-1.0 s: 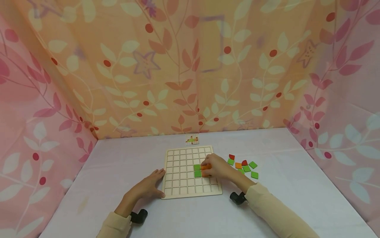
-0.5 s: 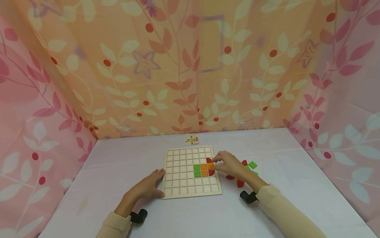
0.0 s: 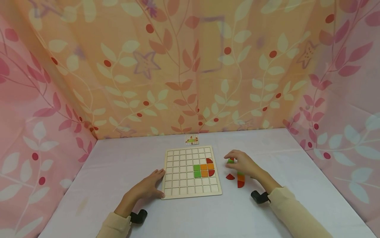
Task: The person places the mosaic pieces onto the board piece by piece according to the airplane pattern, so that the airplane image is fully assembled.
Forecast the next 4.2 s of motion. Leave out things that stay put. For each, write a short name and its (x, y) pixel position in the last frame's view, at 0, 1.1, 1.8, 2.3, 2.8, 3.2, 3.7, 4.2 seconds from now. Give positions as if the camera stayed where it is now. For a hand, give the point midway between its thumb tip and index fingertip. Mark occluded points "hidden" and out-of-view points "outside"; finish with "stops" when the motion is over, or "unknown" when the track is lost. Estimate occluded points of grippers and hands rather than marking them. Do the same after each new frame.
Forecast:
green square tile: (253, 165) (253, 165) (254, 166) (254, 166) (254, 166) (252, 164) (244, 161) (234, 159)
right hand: (224, 163) (248, 166) (252, 169) (253, 169) (253, 169) (252, 167) (243, 163) (233, 161)

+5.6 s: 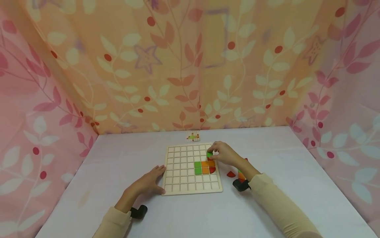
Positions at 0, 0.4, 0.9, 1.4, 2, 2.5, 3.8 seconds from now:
green square tile: (210, 155) (203, 158) (194, 161) (191, 165) stops
right hand: (207, 156) (200, 159) (192, 163) (188, 166) (188, 167) (192, 165) (235, 166)

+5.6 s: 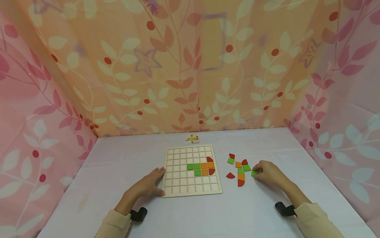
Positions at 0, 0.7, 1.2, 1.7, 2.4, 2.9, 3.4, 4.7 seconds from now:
green square tile: (255, 173) (246, 169) (230, 165) (211, 165) (193, 169) (190, 172) stops
right hand: (254, 176) (244, 171) (229, 168) (210, 166) (191, 171) (188, 174) (188, 175) (217, 159)

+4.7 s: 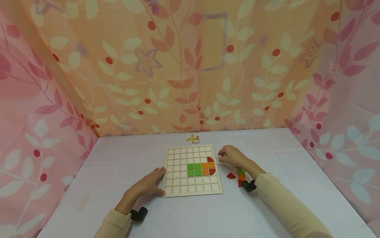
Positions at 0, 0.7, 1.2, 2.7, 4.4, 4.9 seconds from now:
green square tile: hidden (231, 160) (232, 161) (221, 159) (188, 163) (184, 166)
right hand: (218, 159) (229, 163) (231, 164) (219, 161) (186, 164) (181, 168)

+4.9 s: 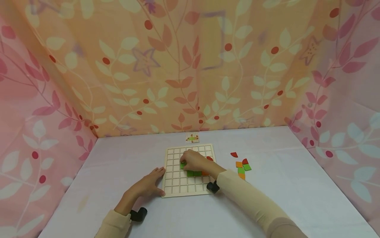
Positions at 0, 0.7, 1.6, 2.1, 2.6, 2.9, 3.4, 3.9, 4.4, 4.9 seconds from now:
right hand: (181, 168) (182, 168) (208, 161) (222, 162) (235, 165) (241, 168) (246, 170) (248, 170) stops

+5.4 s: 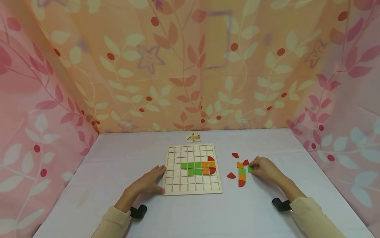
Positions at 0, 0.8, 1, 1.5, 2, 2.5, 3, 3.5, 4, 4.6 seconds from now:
green square tile: (251, 169) (238, 161) (232, 160) (220, 159) (208, 157) (195, 162) (186, 169) (184, 172) stops
right hand: (250, 172) (236, 163) (231, 162) (219, 161) (206, 159) (193, 164) (185, 172) (182, 175) (182, 175) (187, 174)

